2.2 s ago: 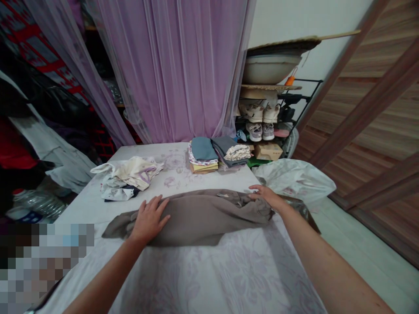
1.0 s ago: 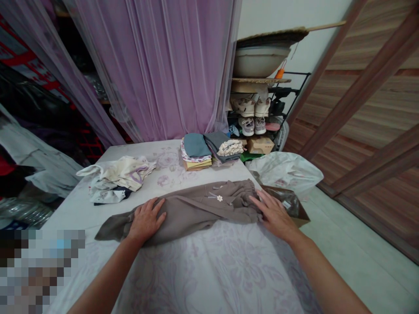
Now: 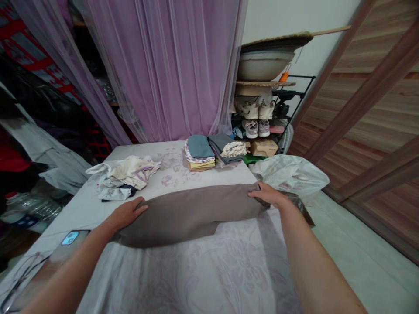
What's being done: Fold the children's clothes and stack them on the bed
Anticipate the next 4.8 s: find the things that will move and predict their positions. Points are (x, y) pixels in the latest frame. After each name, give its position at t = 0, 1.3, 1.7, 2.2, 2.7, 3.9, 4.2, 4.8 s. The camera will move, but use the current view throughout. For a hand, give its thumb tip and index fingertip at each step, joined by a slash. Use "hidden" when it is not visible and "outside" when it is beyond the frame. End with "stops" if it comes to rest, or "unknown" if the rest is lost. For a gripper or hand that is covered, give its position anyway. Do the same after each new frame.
gray-brown children's pants: (190, 213) (183, 196) (183, 197) (186, 196) (188, 195) (181, 199) (180, 201) (182, 208)
left hand: (146, 205)/(144, 206) (125, 206)/(137, 200) (126, 209)/(135, 199) (119, 215)/(124, 201) (114, 217)/(122, 210) (112, 206)/(117, 206) (116, 202)/(116, 202) (126, 204)/(128, 197)
right hand: (249, 192)/(250, 190) (192, 207)/(188, 208) (191, 217)/(186, 215) (195, 211)/(191, 210) (198, 207)/(194, 204) (235, 195)/(242, 194) (242, 189)/(247, 183) (224, 181)/(222, 176)

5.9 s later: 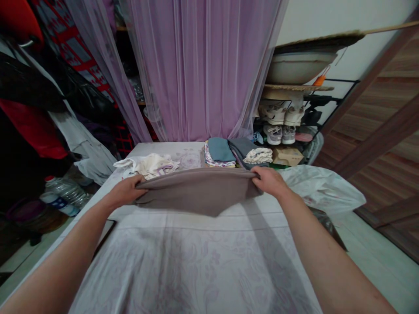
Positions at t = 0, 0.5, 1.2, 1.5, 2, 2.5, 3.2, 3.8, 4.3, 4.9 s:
gray-brown children's pants: (198, 191) (201, 206) (200, 204) (201, 201) (198, 202) (198, 205) (205, 202) (200, 203) (199, 206) (199, 206)
left hand: (145, 192)/(144, 190) (138, 225)/(147, 216) (201, 231)/(203, 212) (222, 219)/(218, 197) (245, 178)/(244, 179) (239, 169)/(238, 172) (263, 211)/(258, 197) (239, 210)/(233, 195) (219, 199)/(218, 190) (182, 203)/(180, 192)
right hand: (255, 181)/(250, 177) (262, 217)/(251, 213) (263, 192)/(265, 195) (261, 178)/(264, 182) (265, 184)/(263, 186) (256, 201)/(251, 197) (271, 186)/(261, 189) (265, 193)/(262, 184) (233, 198)/(233, 189) (232, 199)/(233, 190)

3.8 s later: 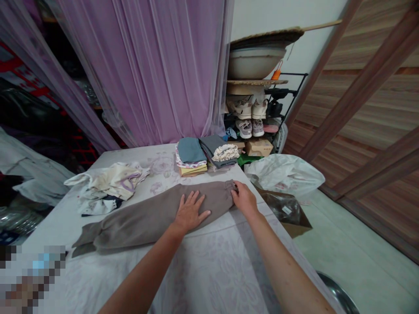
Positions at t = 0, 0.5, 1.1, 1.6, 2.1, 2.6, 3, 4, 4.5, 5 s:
left hand: (209, 212)/(204, 196) (190, 204)/(190, 194) (150, 215)/(149, 203) (149, 215)/(148, 202) (131, 215)/(134, 204) (87, 235)/(84, 238) (82, 243)/(81, 238) (135, 233)/(136, 217) (138, 236)/(135, 215) (137, 233)/(134, 214)
right hand: (233, 189)/(231, 181) (204, 200)/(205, 190) (204, 200)/(205, 190) (183, 200)/(189, 190) (196, 197)/(202, 188) (196, 198)/(202, 188) (197, 198)/(202, 188) (192, 198)/(196, 187) (177, 208)/(180, 195) (196, 199)/(198, 190)

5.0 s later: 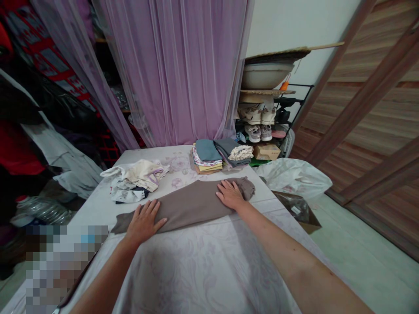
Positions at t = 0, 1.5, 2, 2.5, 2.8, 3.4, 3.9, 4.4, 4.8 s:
left hand: (164, 218)/(159, 203) (112, 226)/(110, 220) (121, 216)/(123, 219) unknown
right hand: (215, 192)/(215, 185) (210, 212)/(208, 206) (211, 212)/(207, 206) (224, 195)/(221, 192) (229, 194)/(228, 188) (224, 195)/(223, 189) (200, 183)/(192, 180) (197, 188)/(197, 185) (193, 184)/(198, 181)

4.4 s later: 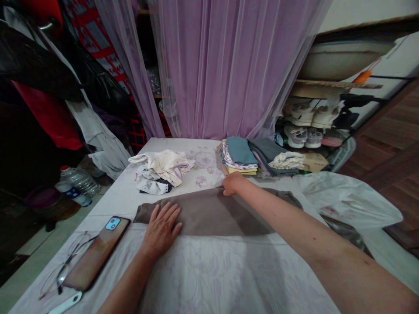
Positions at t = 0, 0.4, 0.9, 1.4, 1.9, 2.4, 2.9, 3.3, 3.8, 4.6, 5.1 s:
left hand: (179, 224)/(181, 209) (179, 223)/(181, 210) (179, 221)/(181, 209) (162, 214)/(163, 204) (148, 207)/(147, 206) (149, 204)/(142, 209) (143, 208)/(139, 199) (186, 212)/(181, 201) (185, 211)/(180, 199) (189, 222)/(190, 220) (188, 235)/(193, 224)
right hand: (224, 191)/(224, 188) (220, 186)/(225, 183) (220, 193)/(216, 184) (216, 200)/(217, 190) (216, 200)/(217, 190) (211, 202)/(210, 190) (197, 221)/(195, 205) (193, 225)/(192, 208) (248, 206)/(245, 197) (248, 220)/(242, 216) (250, 233)/(244, 227)

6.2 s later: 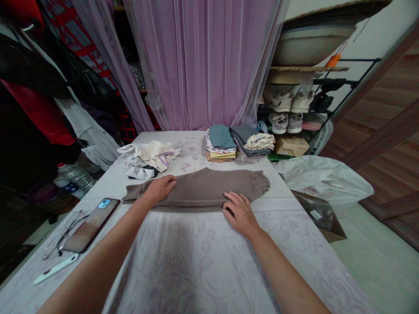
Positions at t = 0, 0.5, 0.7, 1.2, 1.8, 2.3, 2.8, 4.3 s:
left hand: (175, 183)/(176, 183) (183, 174)/(180, 178) (190, 173)/(185, 177) (190, 173)/(186, 176) (162, 184)/(159, 184) (160, 181)/(156, 186) (157, 185)/(159, 183) (242, 185)/(235, 175)
right hand: (226, 209)/(223, 210) (218, 211)/(214, 210) (212, 210)/(210, 209) (210, 214)/(210, 214) (175, 212)/(177, 215) (156, 214)/(157, 211) (151, 214)/(153, 215) (257, 197)/(254, 198)

